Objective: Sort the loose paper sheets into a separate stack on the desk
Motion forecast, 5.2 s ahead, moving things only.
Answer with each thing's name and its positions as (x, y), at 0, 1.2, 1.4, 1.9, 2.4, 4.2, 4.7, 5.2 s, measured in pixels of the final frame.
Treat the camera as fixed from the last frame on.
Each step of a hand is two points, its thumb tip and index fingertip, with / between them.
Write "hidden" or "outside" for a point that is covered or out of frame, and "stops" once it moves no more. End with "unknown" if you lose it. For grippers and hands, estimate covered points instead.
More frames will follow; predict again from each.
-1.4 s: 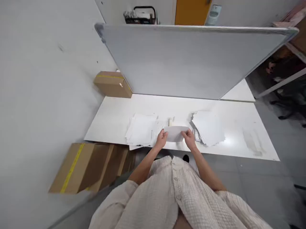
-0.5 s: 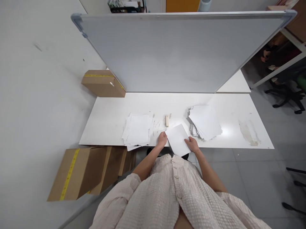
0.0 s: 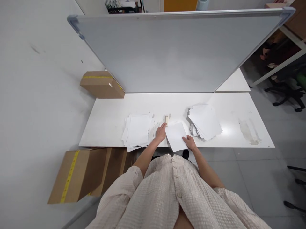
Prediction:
blank white paper sheets: (176, 137) (170, 133) (172, 133) (179, 140) (177, 135) (139, 130) stops
left hand: (164, 131)/(167, 124) (167, 134)/(169, 132) (168, 134)/(170, 133) (166, 129)/(170, 123) (164, 130)/(169, 123) (167, 148)/(171, 142) (171, 145)/(175, 141) (171, 143)/(176, 139)
right hand: (183, 137)/(183, 139) (180, 136)/(179, 136) (179, 136)/(178, 136) (183, 139)/(183, 140) (180, 136)/(181, 137) (155, 131)/(157, 131) (196, 125)/(197, 123) (197, 127)/(196, 128)

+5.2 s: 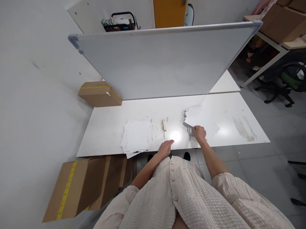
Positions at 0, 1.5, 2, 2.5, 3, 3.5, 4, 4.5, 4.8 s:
white sheet with printed logo and title: (197, 118) (195, 119) (176, 139) (169, 135) (167, 134) (165, 131) hidden hidden hidden
white sheet with faint scattered writing: hidden hidden (200, 120) (198, 119) (198, 119) (192, 125) (175, 133) (171, 130) (171, 134)
left hand: (170, 146)/(174, 141) (170, 148)/(173, 141) (168, 137)/(169, 134) (166, 136)/(165, 136) (164, 135)/(164, 134) (161, 131)/(162, 130) (165, 131)/(169, 129) (165, 132)/(166, 130) (166, 136)/(165, 133)
right hand: (194, 128)/(193, 129) (197, 125)/(197, 128) (183, 131)/(184, 134) (186, 122)/(189, 121) (187, 121)/(188, 121) (201, 118)/(199, 120) (184, 117)/(183, 119) (181, 126)/(179, 123) (178, 132)/(177, 131)

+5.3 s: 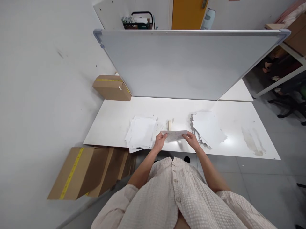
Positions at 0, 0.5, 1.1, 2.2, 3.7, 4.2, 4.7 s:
white sheet with faint scattered writing: (175, 135) (175, 136) (173, 137) (180, 142) (159, 127) (143, 131) (143, 131)
left hand: (167, 134)/(168, 133) (167, 136)/(171, 135) (167, 137)/(169, 136) (167, 134)/(170, 129) (166, 147)/(170, 141) (166, 150)/(171, 143) (170, 147)/(176, 142)
right hand: (183, 134)/(182, 134) (185, 135)/(183, 135) (182, 137)/(180, 137) (186, 142)/(186, 144) (169, 128)/(167, 130) unknown

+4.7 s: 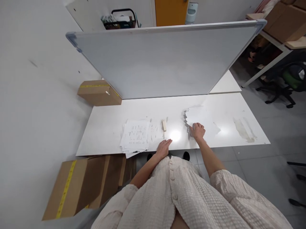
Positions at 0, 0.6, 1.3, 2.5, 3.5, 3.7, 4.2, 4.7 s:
white sheet with handwritten notes: (199, 121) (173, 138) (169, 135) (159, 124) hidden hidden hidden hidden
white sheet with bold title and lines: hidden (201, 122) (201, 121) (173, 130) (172, 133) stops
left hand: (167, 147)/(172, 140) (166, 137)/(167, 134) (165, 137)/(165, 135) (162, 129)/(166, 128) (165, 134)/(164, 132) (164, 134)/(164, 132) (164, 134)/(164, 132) (163, 135)/(164, 136)
right hand: (191, 127)/(193, 125) (179, 131)/(179, 136) (195, 128)/(196, 127) (184, 122)/(185, 124) (179, 130)/(179, 129) stops

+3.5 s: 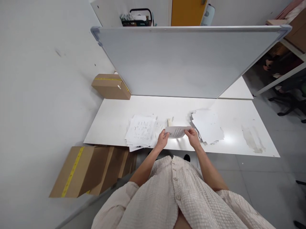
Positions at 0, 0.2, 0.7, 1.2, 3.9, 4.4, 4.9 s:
white sheet with bold title and lines: (177, 132) (177, 132) (176, 132) (176, 132) (183, 128) (161, 129) (142, 130)
left hand: (170, 132)/(170, 130) (169, 132)/(169, 130) (169, 132)/(169, 131) (168, 133)/(169, 134) (163, 139)/(168, 131) (165, 148)/(168, 142) (168, 146)/(174, 139)

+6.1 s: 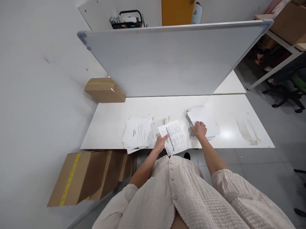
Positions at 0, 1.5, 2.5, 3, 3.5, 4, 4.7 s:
white sheet with small printed blocks: (201, 120) (174, 133) (170, 133) (169, 133) (166, 134) (170, 138) hidden
left hand: (169, 135)/(170, 134) (167, 133)/(169, 132) (165, 134)/(166, 133) (163, 133)/(164, 132) (160, 131)/(161, 129) (163, 132)/(163, 132) (165, 134)/(165, 131)
right hand: (193, 126)/(196, 123) (184, 129)/(184, 123) (177, 131)/(176, 130) (175, 130)/(175, 129) (176, 132)/(177, 135) (177, 137)/(177, 138) unknown

